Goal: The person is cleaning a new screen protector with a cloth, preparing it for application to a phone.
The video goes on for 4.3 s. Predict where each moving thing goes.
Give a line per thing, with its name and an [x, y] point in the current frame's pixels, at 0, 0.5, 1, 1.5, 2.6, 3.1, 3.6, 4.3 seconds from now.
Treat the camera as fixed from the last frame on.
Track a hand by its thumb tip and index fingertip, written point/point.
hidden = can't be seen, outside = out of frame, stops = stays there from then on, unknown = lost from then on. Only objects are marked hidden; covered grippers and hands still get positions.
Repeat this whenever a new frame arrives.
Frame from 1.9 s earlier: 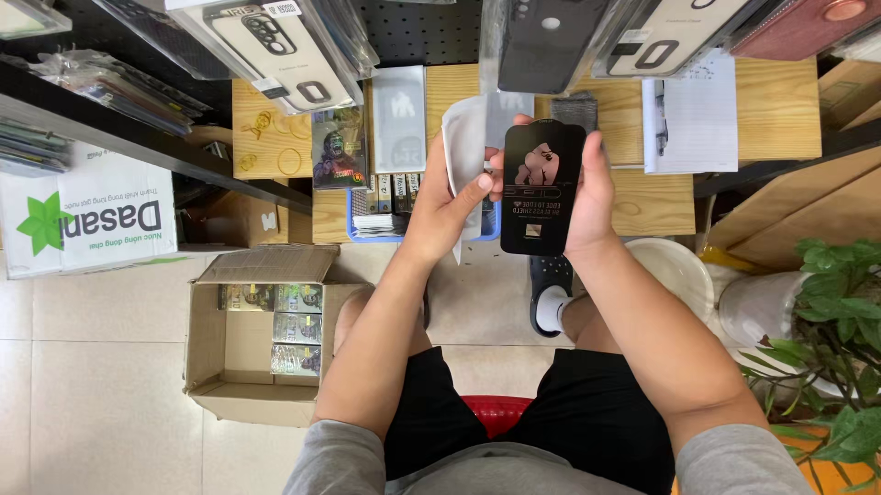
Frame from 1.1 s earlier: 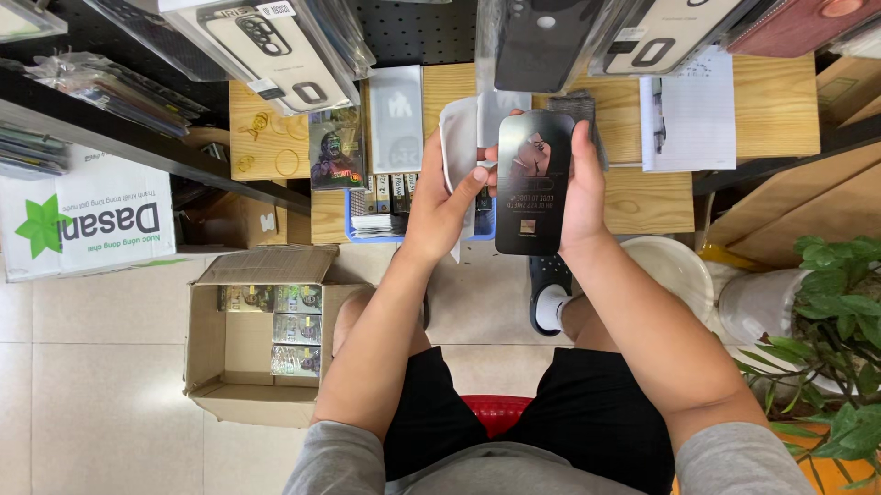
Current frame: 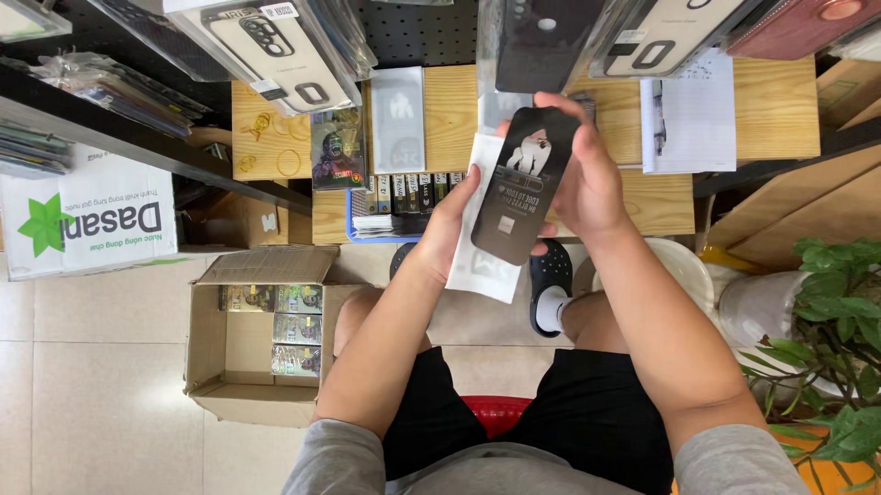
black screen protector with gorilla print: [523, 184] [496, 204] [458, 188] [452, 186] [458, 179] [459, 184] [436, 178] [494, 202]
white protective sleeve: [482, 223] [489, 211] [451, 191] [444, 190] [449, 182] [448, 187] [428, 180] [477, 201]
gray cleaning cloth: [584, 107] [584, 107] [584, 107] [554, 147] [450, 191] [477, 184] [432, 203] hidden
left hand: [474, 166]/[542, 185] [462, 158]/[537, 175] [408, 160]/[501, 166] [407, 161]/[491, 159] [427, 161]/[489, 147] [427, 173]/[481, 153] [391, 144]/[465, 133] [490, 168]/[509, 164]
right hand: [583, 129]/[540, 103] [566, 116]/[528, 113] [574, 143]/[604, 116] [585, 126]/[590, 117] [509, 169]/[518, 180] [517, 150]/[521, 133] [537, 134]/[523, 137] [530, 143]/[557, 144]

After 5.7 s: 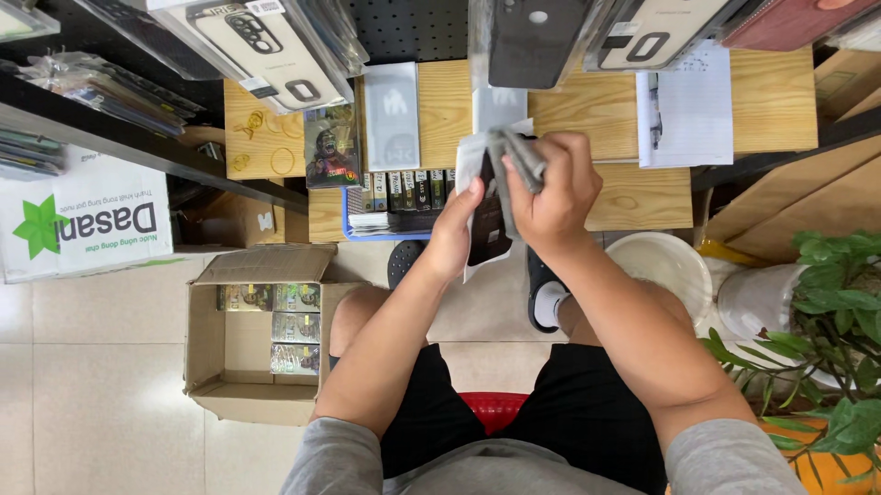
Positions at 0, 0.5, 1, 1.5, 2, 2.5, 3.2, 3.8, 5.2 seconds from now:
black screen protector with gorilla print: [489, 213] [480, 194] [440, 178] [491, 193] [483, 200] [481, 208] [431, 175] [400, 170] [478, 207]
white protective sleeve: [474, 186] [463, 191] [429, 178] [478, 192] [467, 197] [465, 200] [415, 168] [383, 166] [463, 180]
gray cleaning cloth: [513, 168] [478, 191] [495, 187] [527, 162] [496, 155] [492, 156] [456, 212] [452, 258] [497, 167]
left hand: [485, 170]/[501, 157] [453, 172]/[494, 166] [399, 154]/[463, 143] [468, 175]/[507, 172] [458, 162]/[503, 162] [459, 164]/[501, 162] [386, 159]/[463, 150] [345, 150]/[421, 126] [463, 175]/[488, 155]
right hand: [507, 156]/[533, 151] [479, 177]/[489, 175] [500, 168]/[509, 173] [531, 149]/[531, 146] [495, 168]/[486, 143] [485, 176]/[476, 144] [427, 253]/[403, 235] [462, 246]/[451, 231] [498, 155]/[513, 153]

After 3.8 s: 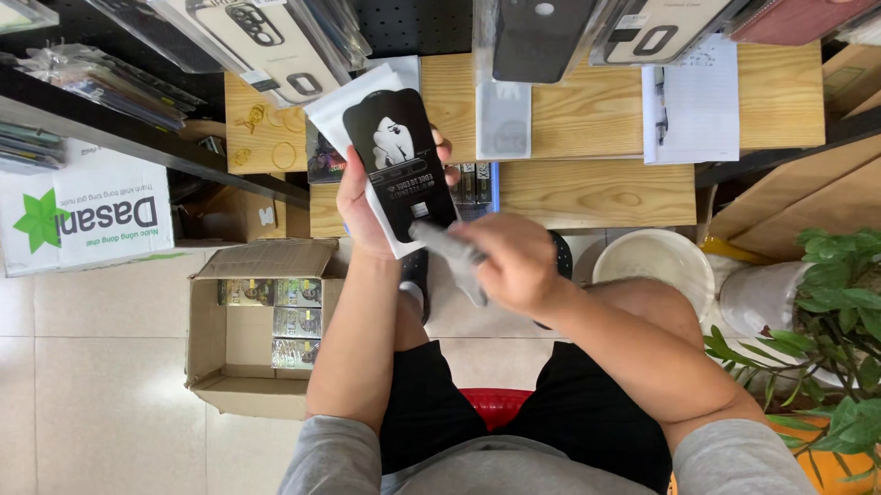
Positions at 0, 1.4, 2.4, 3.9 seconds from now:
black screen protector with gorilla print: [402, 165] [480, 203] [408, 156] [387, 147]
white protective sleeve: [385, 161] [465, 176] [386, 160] [367, 146]
gray cleaning cloth: [454, 254] [500, 162] [432, 237] [433, 208]
left hand: [347, 145]/[424, 121] [466, 170]/[491, 151] [351, 143]/[420, 116] [339, 137]/[419, 114]
right hand: [465, 242]/[454, 228] [502, 151]/[518, 148] [429, 227]/[434, 230] [423, 244]/[405, 243]

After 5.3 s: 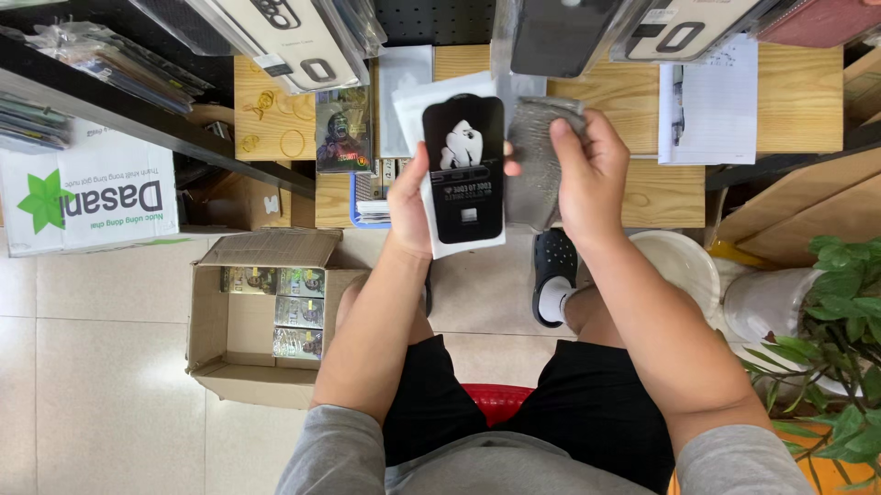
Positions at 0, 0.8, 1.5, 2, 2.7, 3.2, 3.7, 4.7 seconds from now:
black screen protector with gorilla print: [464, 168] [483, 179] [538, 167] [532, 198] [461, 166] [445, 160] [457, 164] [452, 163]
white protective sleeve: [450, 165] [470, 174] [488, 166] [495, 204] [447, 161] [431, 154] [442, 158] [436, 154]
gray cleaning cloth: [538, 162] [542, 168] [556, 214] [564, 243] [526, 180] [514, 172] [516, 161] [506, 164]
left hand: [422, 139]/[494, 131] [444, 136]/[517, 136] [475, 144]/[522, 152] [489, 155]/[567, 183] [403, 140]/[496, 144] [389, 138]/[487, 137] [408, 137]/[502, 136] [414, 163]/[487, 134]
right hand: [559, 121]/[558, 124] [566, 138]/[582, 105] [582, 121]/[583, 84] [600, 148]/[545, 108] [547, 111]/[527, 142] [518, 117]/[517, 151] [521, 152]/[526, 106] [514, 142]/[507, 132]

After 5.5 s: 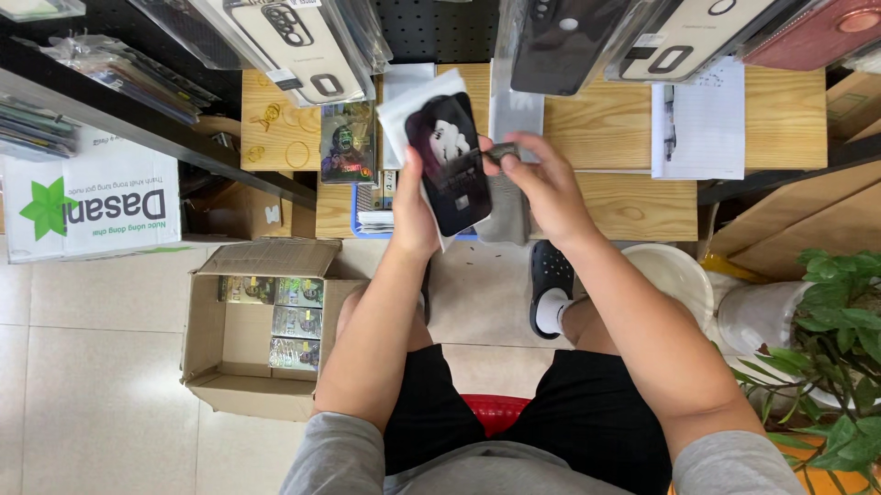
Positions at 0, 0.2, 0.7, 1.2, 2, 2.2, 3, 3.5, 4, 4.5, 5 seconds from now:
black screen protector with gorilla print: [449, 164] [438, 159] [458, 167] [496, 191] [494, 188] [504, 197] [475, 170] [443, 166] [484, 204] [474, 185] [420, 159]
white protective sleeve: [434, 159] [424, 156] [445, 163] [479, 183] [476, 178] [487, 182] [448, 166] [419, 160] [467, 177] [446, 166] [396, 148]
gray cleaning cloth: [505, 193] [497, 189] [554, 162] [532, 161] [533, 156] [541, 152] [466, 206] [503, 187] [499, 157] [492, 167] [455, 214]
left hand: [410, 148]/[486, 139] [387, 138]/[475, 131] [405, 136]/[496, 137] [478, 157]/[515, 146] [486, 150]/[506, 150] [503, 154]/[508, 150] [446, 154]/[495, 150] [404, 132]/[464, 130] [475, 147]/[512, 149] [453, 153]/[482, 149] [377, 131]/[447, 126]
right hand: [501, 160]/[501, 138] [486, 161]/[479, 167] [542, 133]/[555, 120] [527, 139]/[552, 144] [536, 137]/[552, 140] [540, 135]/[558, 131] [476, 194]/[476, 193] [508, 175]/[530, 182] [498, 167]/[492, 143] [471, 193]/[458, 171] [439, 250]/[415, 241]

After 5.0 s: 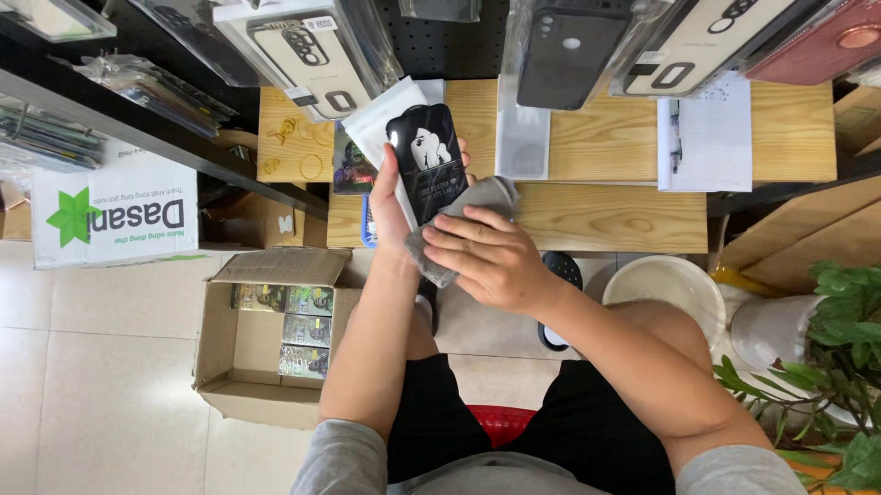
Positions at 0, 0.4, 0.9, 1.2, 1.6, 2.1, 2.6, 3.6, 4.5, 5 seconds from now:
black screen protector with gorilla print: [428, 172] [417, 172] [426, 174] [481, 194] [503, 206] [510, 233] [501, 207] [494, 219] [452, 185] [485, 195]
white protective sleeve: [405, 161] [395, 165] [406, 164] [464, 180] [487, 187] [497, 193] [482, 181] [474, 185] [432, 169] [466, 180]
gray cleaning cloth: [461, 224] [453, 256] [516, 210] [520, 187] [540, 160] [538, 172] [537, 158] [502, 178] [543, 167] [566, 143]
left hand: [387, 145]/[453, 140] [363, 147]/[438, 135] [374, 144]/[449, 132] [454, 162]/[497, 148] [489, 169]/[503, 158] [519, 184]/[521, 172] [483, 172]/[495, 158] [482, 185]/[504, 179] [409, 143]/[487, 148] [456, 148]/[514, 164]
right hand: [446, 260]/[422, 250] [456, 275]/[436, 271] [537, 191]/[530, 186] [530, 169]/[544, 166] [548, 140]/[563, 149] [542, 158]/[561, 162] [541, 148]/[561, 148] [501, 174]/[515, 171] [556, 152]/[567, 159] [591, 136]/[594, 139]

